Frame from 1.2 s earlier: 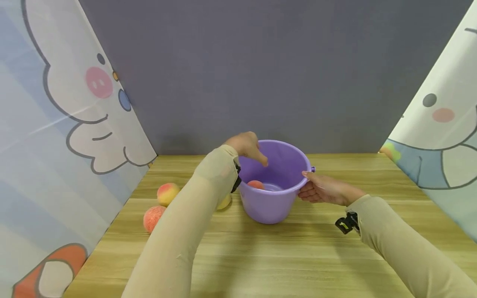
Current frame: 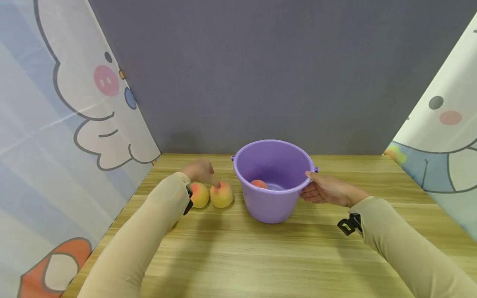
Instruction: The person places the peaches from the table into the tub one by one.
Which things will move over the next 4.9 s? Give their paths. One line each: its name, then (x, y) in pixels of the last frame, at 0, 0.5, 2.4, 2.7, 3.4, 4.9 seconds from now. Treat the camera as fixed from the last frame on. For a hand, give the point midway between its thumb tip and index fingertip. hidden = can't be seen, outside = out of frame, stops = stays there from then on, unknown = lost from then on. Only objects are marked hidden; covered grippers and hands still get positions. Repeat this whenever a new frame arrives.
speckled pink peach: (164, 216) (164, 216) hidden (162, 215) (164, 215) (160, 200)
left hand: (213, 182) (189, 198) unknown

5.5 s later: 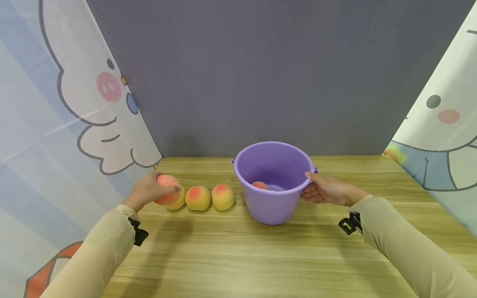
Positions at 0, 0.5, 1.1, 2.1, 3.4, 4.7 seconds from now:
speckled pink peach: (168, 190) (172, 180) (181, 175) (205, 164) (226, 151) (254, 154)
left hand: (167, 184) (171, 174) (179, 169) (204, 159) (228, 144) (265, 151)

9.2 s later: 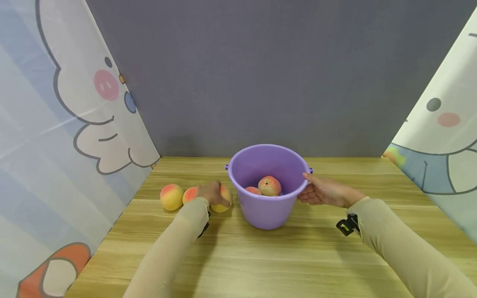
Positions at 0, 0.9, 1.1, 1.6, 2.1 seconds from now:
yellow peach with red blush: (221, 199) (210, 188) (208, 185) (203, 182) (205, 172)
left hand: (223, 198) (210, 186) (209, 185) (203, 183) (206, 173)

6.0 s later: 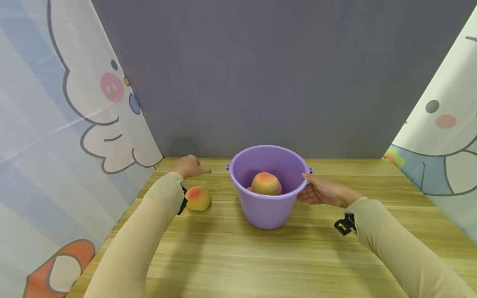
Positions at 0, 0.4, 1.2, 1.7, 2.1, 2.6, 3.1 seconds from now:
yellow peach with red blush: (198, 199) (198, 199) (199, 198) (198, 199) (198, 195) (200, 176) (198, 161)
left hand: (203, 172) (199, 184) (197, 197) (196, 199) (197, 194) (199, 174) (194, 158)

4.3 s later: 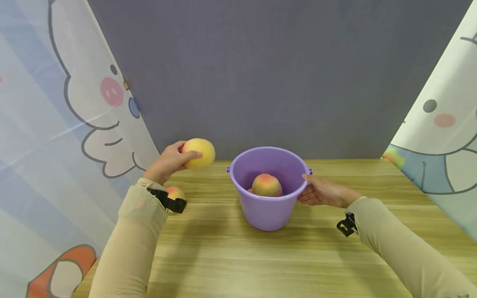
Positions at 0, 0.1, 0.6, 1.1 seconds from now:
yellow peach with red blush: (199, 154) (202, 154) (215, 153) (232, 152)
left hand: (194, 151) (198, 151) (212, 152) (230, 149)

